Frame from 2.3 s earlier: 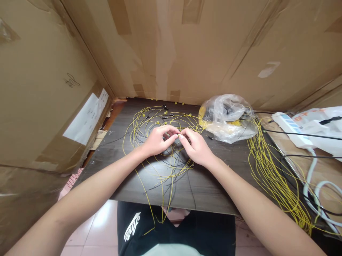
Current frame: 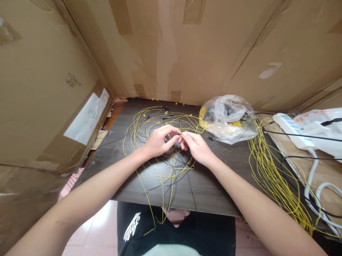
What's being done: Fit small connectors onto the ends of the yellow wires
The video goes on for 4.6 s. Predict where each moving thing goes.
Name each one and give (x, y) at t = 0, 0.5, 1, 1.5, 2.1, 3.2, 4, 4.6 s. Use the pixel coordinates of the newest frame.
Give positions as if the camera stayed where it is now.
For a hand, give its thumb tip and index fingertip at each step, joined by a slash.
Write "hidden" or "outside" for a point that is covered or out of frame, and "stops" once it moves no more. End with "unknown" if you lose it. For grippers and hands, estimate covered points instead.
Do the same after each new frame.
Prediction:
right hand: (181, 131)/(180, 144) (181, 137)/(182, 145) stops

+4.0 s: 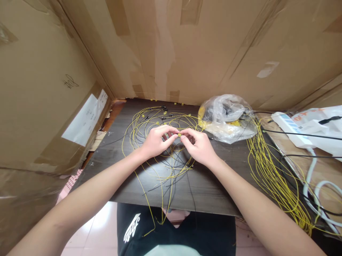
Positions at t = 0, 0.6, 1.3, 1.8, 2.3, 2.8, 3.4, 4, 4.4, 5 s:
right hand: (181, 137)/(177, 138) (180, 137)/(182, 144) (179, 138)/(182, 144) (181, 139)/(183, 144) (180, 138)/(182, 144) (179, 136)/(180, 142) (177, 139)/(177, 139) (177, 138)/(176, 140) (178, 137)/(177, 142) (180, 138)/(179, 143)

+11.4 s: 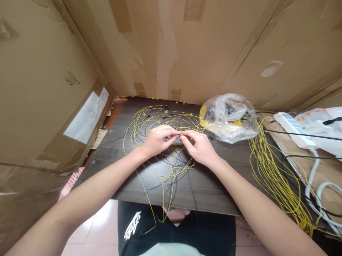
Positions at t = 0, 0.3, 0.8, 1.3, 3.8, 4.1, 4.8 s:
left hand: (177, 136)/(182, 134) (178, 136)/(182, 134) (179, 137)/(183, 136) (181, 136)/(184, 135) (240, 128)/(249, 123) (177, 132)/(182, 129) (183, 161)/(185, 158)
right hand: (181, 137)/(177, 137) (181, 137)/(177, 138) (181, 136)/(183, 144) (182, 136)/(184, 143) (285, 186)/(307, 170) unknown

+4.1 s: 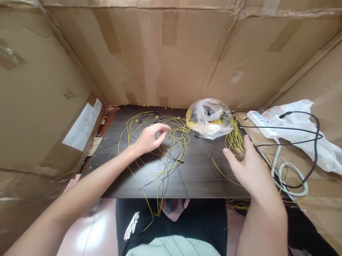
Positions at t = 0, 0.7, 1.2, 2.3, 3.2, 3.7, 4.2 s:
yellow wire with black connector: (180, 161) (180, 161) (179, 160) (170, 151) (183, 124) (199, 114) (172, 137)
tangle of yellow and black wires: (155, 149) (155, 149) (155, 149) (155, 149) (157, 147) (152, 152) (154, 158)
left hand: (165, 134)/(170, 131) (172, 159)/(174, 156) (173, 159)/(174, 160) (165, 152)/(168, 152) (148, 126)/(151, 128) (139, 121)/(143, 122) (159, 135)/(161, 137)

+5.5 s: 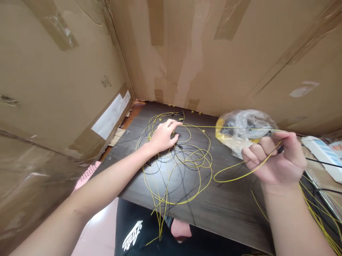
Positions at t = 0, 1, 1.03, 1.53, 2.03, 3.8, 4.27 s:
yellow wire with black connector: (235, 129) (231, 125) (231, 125) (233, 139) (232, 127) hidden (241, 167)
tangle of yellow and black wires: (174, 162) (176, 160) (175, 160) (174, 158) (172, 155) (175, 162) (176, 162)
left hand: (177, 135)/(182, 125) (170, 123)/(172, 120) (169, 122)/(172, 120) (169, 123)/(162, 131) (159, 112)/(155, 114) (181, 130)/(184, 133) (181, 135)/(184, 119)
right hand: (283, 130)/(276, 139) (258, 129)/(252, 135) (261, 129)/(256, 135) (290, 138)/(291, 141) (294, 141)/(295, 146) unknown

